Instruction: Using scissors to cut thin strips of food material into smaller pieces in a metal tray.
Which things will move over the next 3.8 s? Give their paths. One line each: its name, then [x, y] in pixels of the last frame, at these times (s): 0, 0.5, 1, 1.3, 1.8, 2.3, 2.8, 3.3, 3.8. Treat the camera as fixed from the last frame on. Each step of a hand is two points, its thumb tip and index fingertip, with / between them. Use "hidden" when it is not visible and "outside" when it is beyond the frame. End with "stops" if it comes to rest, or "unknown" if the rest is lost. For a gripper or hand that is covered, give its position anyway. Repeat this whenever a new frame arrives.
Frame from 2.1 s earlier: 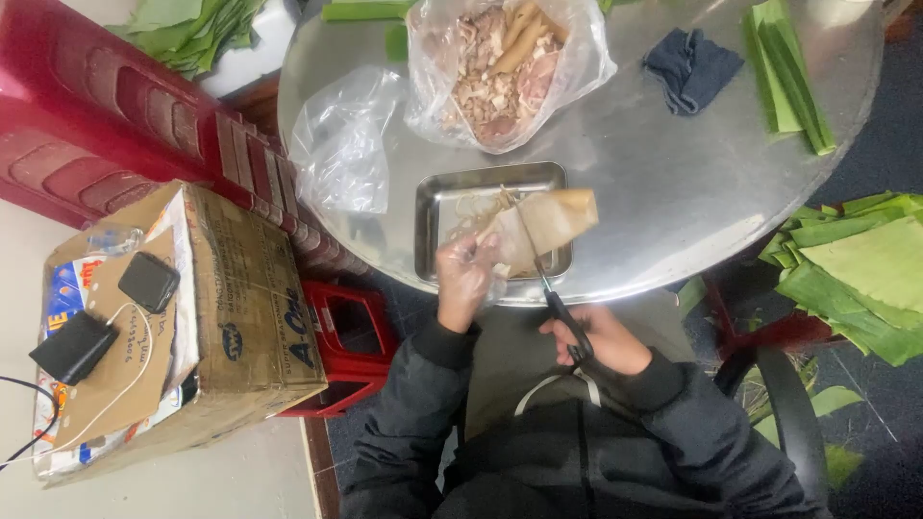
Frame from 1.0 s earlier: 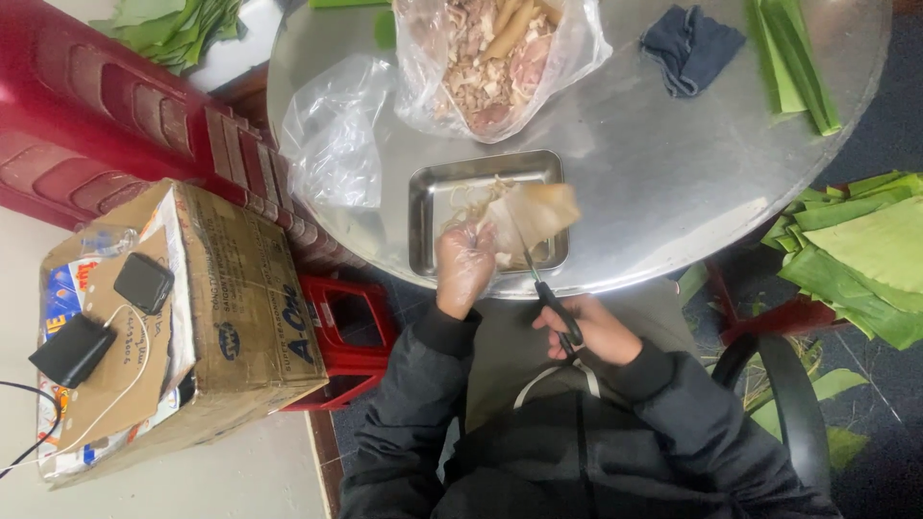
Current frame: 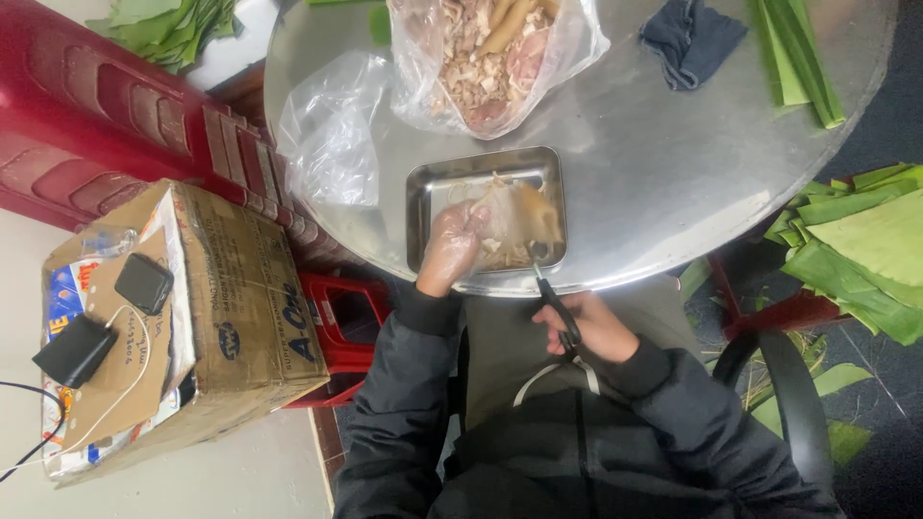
black-handled kitchen scissors: [544, 285] [541, 278] [540, 279] [536, 279] [538, 276] [536, 276] [526, 277] [516, 275] [569, 284]
pale sheet of pork skin: [516, 216] [529, 212] [535, 212] [534, 204] [533, 200] [532, 204] [513, 208] [492, 226] [500, 228]
left hand: [485, 208]/[489, 216] [491, 211]/[497, 220] [489, 212]/[492, 218] [492, 205]/[496, 215] [497, 201]/[502, 213] [493, 208]/[497, 221] [485, 210]/[487, 234] [470, 217]/[470, 228] [497, 226]/[469, 227]
right hand: [538, 309]/[538, 323] [540, 307]/[539, 322] [538, 306]/[538, 324] [537, 307]/[532, 322] [537, 301]/[531, 321] [533, 303]/[537, 326] [519, 302]/[525, 327] [504, 299]/[514, 322] [563, 314]/[557, 324]

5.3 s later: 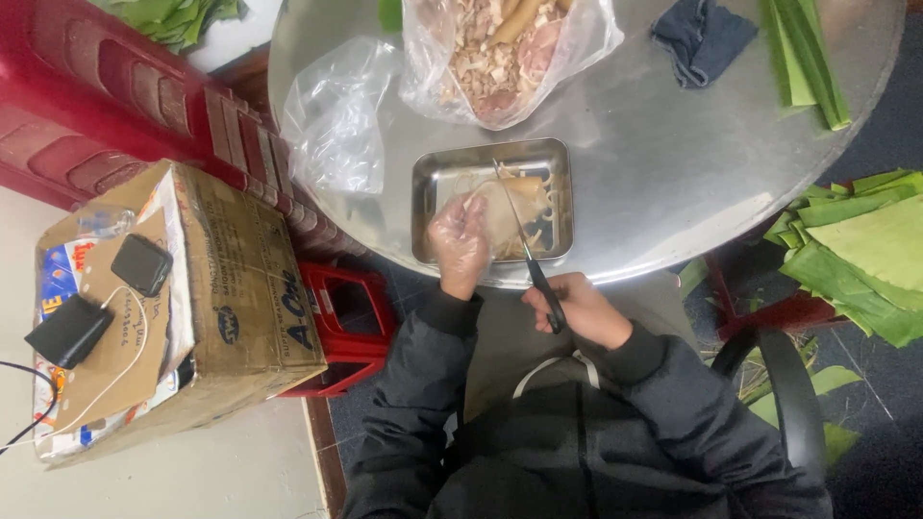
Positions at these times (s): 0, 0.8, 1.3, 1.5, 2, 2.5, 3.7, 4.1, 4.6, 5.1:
black-handled kitchen scissors: [532, 264] [532, 266] [533, 253] [532, 253] [538, 271] [526, 279] stops
pale sheet of pork skin: [502, 206] [502, 206] [509, 215] [505, 212] [460, 217] [464, 225] [466, 224] [465, 225] [468, 225] [459, 227]
left hand: [485, 198]/[482, 193] [487, 193]/[487, 196] [506, 196]/[507, 210] [502, 201]/[503, 206] [471, 212]/[445, 195] [478, 215]/[461, 216] [471, 213]/[457, 211] [475, 219]/[463, 217] [475, 214]/[462, 209] [473, 217]/[457, 210]
right hand: [519, 292]/[534, 315] [520, 296]/[531, 315] [521, 276]/[525, 301] [518, 280]/[526, 301] [525, 312]/[536, 318] [511, 315]/[520, 315] [510, 314]/[525, 323] [510, 313]/[531, 327] [511, 309]/[531, 324] [507, 316]/[520, 319]

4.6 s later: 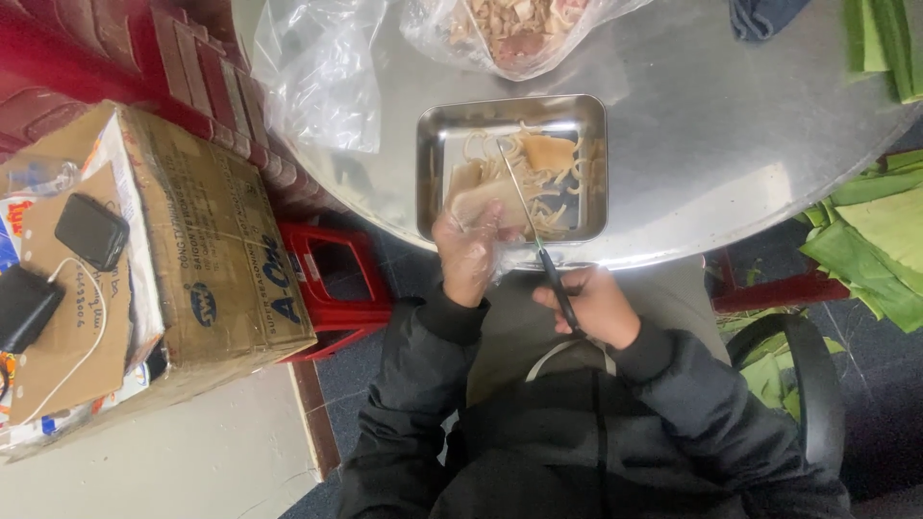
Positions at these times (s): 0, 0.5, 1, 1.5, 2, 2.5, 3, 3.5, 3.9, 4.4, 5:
left hand: [500, 189]/[484, 182] [495, 192]/[475, 182] [501, 191]/[476, 171] [491, 188]/[469, 176] [503, 195]/[478, 165] [491, 185]/[473, 175] [492, 189]/[475, 182] [491, 190]/[477, 185] [464, 192]/[465, 188] [477, 189]/[482, 191] [466, 193]/[471, 194]

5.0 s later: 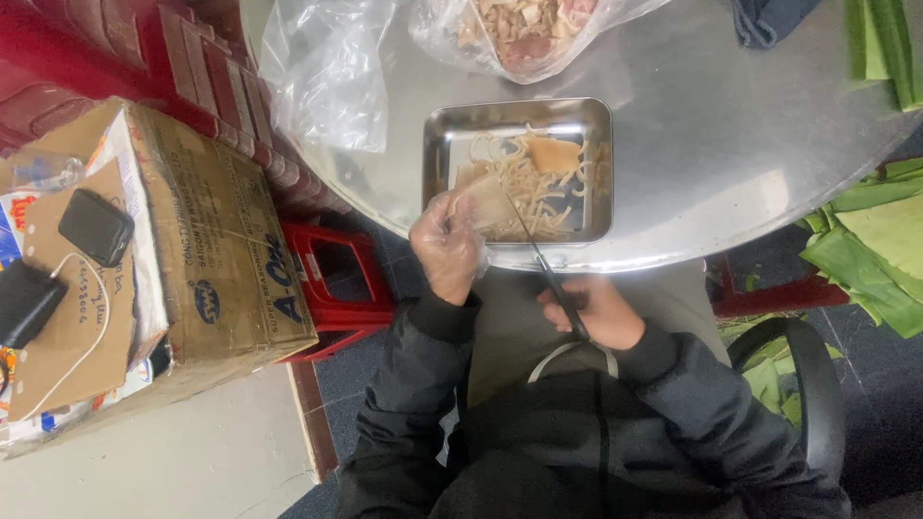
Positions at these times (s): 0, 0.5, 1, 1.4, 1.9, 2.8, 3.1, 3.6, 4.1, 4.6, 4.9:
pale sheet of pork skin: [485, 203] [494, 206] [492, 202] [488, 200] [491, 202] [490, 206] [499, 209] [498, 210] [495, 205] [496, 208] [507, 212]
left hand: [473, 193]/[477, 194] [482, 202]/[484, 202] [480, 196]/[483, 192] [479, 192]/[482, 188] [473, 198]/[476, 200] [474, 203]/[478, 213] [481, 204]/[484, 213] [485, 203]/[488, 208] [483, 200]/[486, 202] [488, 202]/[490, 210] [497, 206]/[498, 211]
right hand: [538, 311]/[543, 311] [537, 305]/[544, 304] [536, 305]/[551, 313] [538, 303]/[561, 320] [540, 304]/[546, 308] [541, 310]/[548, 315] [539, 306]/[546, 309] [540, 307]/[544, 307] [537, 305]/[547, 310] stops

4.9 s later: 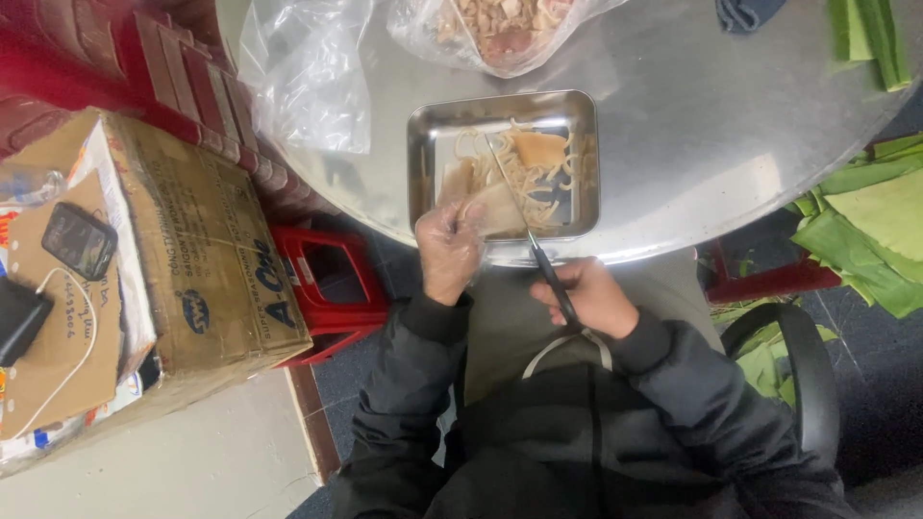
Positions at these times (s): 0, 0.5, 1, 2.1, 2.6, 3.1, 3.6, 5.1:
left hand: [483, 204]/[485, 209] [464, 202]/[469, 209] [469, 203]/[471, 209] [471, 203]/[473, 212] [479, 205]/[481, 213] [473, 201]/[476, 211] [484, 210]/[475, 235] [472, 205]/[475, 215]

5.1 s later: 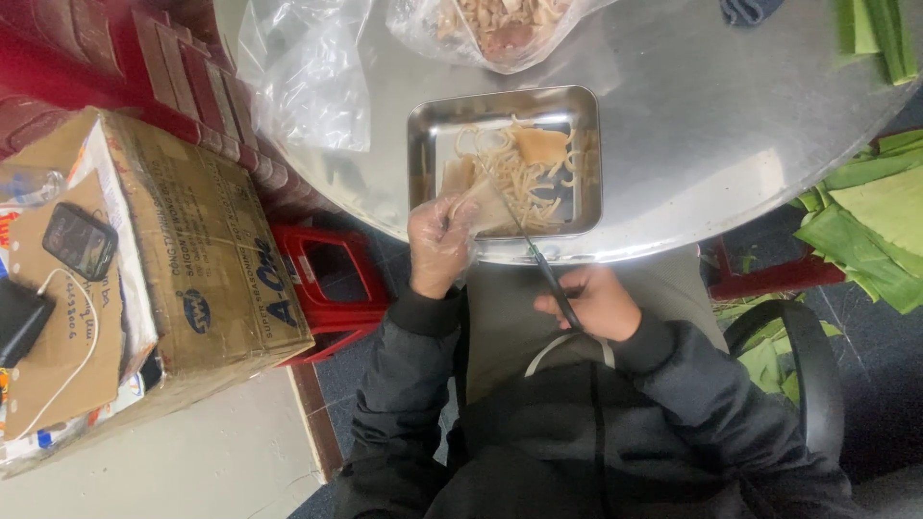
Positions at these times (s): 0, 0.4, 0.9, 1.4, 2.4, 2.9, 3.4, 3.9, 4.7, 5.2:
left hand: [472, 203]/[476, 213] [495, 208]/[496, 219] [481, 202]/[476, 217] [487, 200]/[489, 210] [492, 204]/[493, 214] [490, 208]/[489, 209] [487, 209]/[488, 212] [478, 207]/[481, 218] [476, 210]/[472, 213] [487, 203]/[483, 189]
right hand: [529, 306]/[549, 312] [527, 298]/[548, 308] [532, 306]/[540, 303] [528, 307]/[542, 307] [529, 299]/[546, 305] [529, 305]/[537, 295] [529, 304]/[540, 297] [531, 308]/[549, 315] [534, 297]/[545, 294] [530, 300]/[542, 298]

